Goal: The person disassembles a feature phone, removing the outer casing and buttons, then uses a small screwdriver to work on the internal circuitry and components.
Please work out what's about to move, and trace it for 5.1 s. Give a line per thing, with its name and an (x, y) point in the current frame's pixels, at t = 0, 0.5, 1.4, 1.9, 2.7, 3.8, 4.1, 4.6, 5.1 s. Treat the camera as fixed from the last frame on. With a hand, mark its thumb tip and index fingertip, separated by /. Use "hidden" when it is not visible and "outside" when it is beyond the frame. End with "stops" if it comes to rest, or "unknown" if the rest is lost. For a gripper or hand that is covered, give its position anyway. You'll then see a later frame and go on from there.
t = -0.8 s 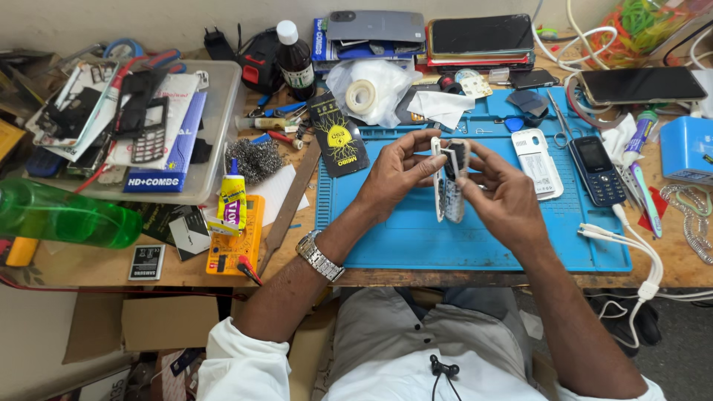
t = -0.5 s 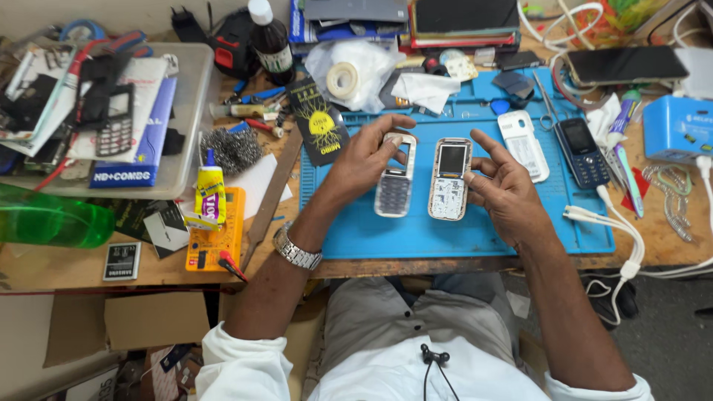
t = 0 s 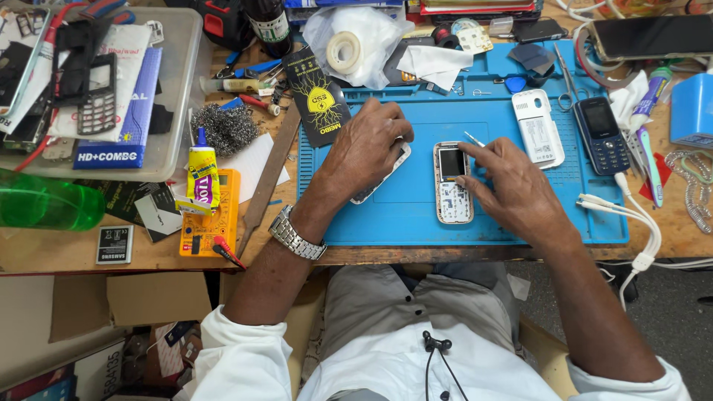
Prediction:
white phone front casing with keypad: (388, 169) (360, 197) (364, 177) (367, 165) stops
feature phone body with exposed circuitry: (452, 183) (447, 181) (439, 189) (441, 184) (434, 185) (439, 177) stops
left hand: (401, 144)/(407, 138) (410, 141)/(413, 130) (435, 163)/(433, 142) (437, 227)/(430, 184) (421, 223)/(433, 193) (411, 205)/(422, 173) stops
right hand: (461, 185)/(461, 145) (469, 212)/(465, 200) (495, 197)/(503, 171) (489, 193)/(486, 178) (458, 211)/(447, 190) (472, 189)/(473, 166) (458, 194)/(456, 181) (450, 192)/(451, 183) (453, 188)/(451, 180)

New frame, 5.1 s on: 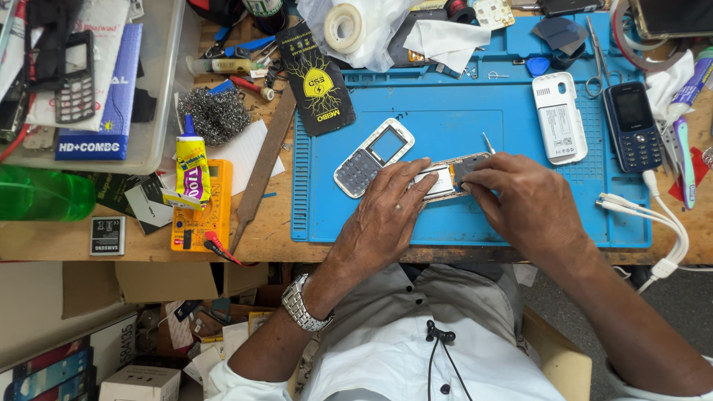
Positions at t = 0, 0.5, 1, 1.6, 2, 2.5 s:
right hand: (469, 190)/(468, 180) (469, 194)/(471, 188) (471, 198)/(472, 192) (470, 186)/(483, 179) (469, 190)/(476, 181) (490, 175)/(501, 179)

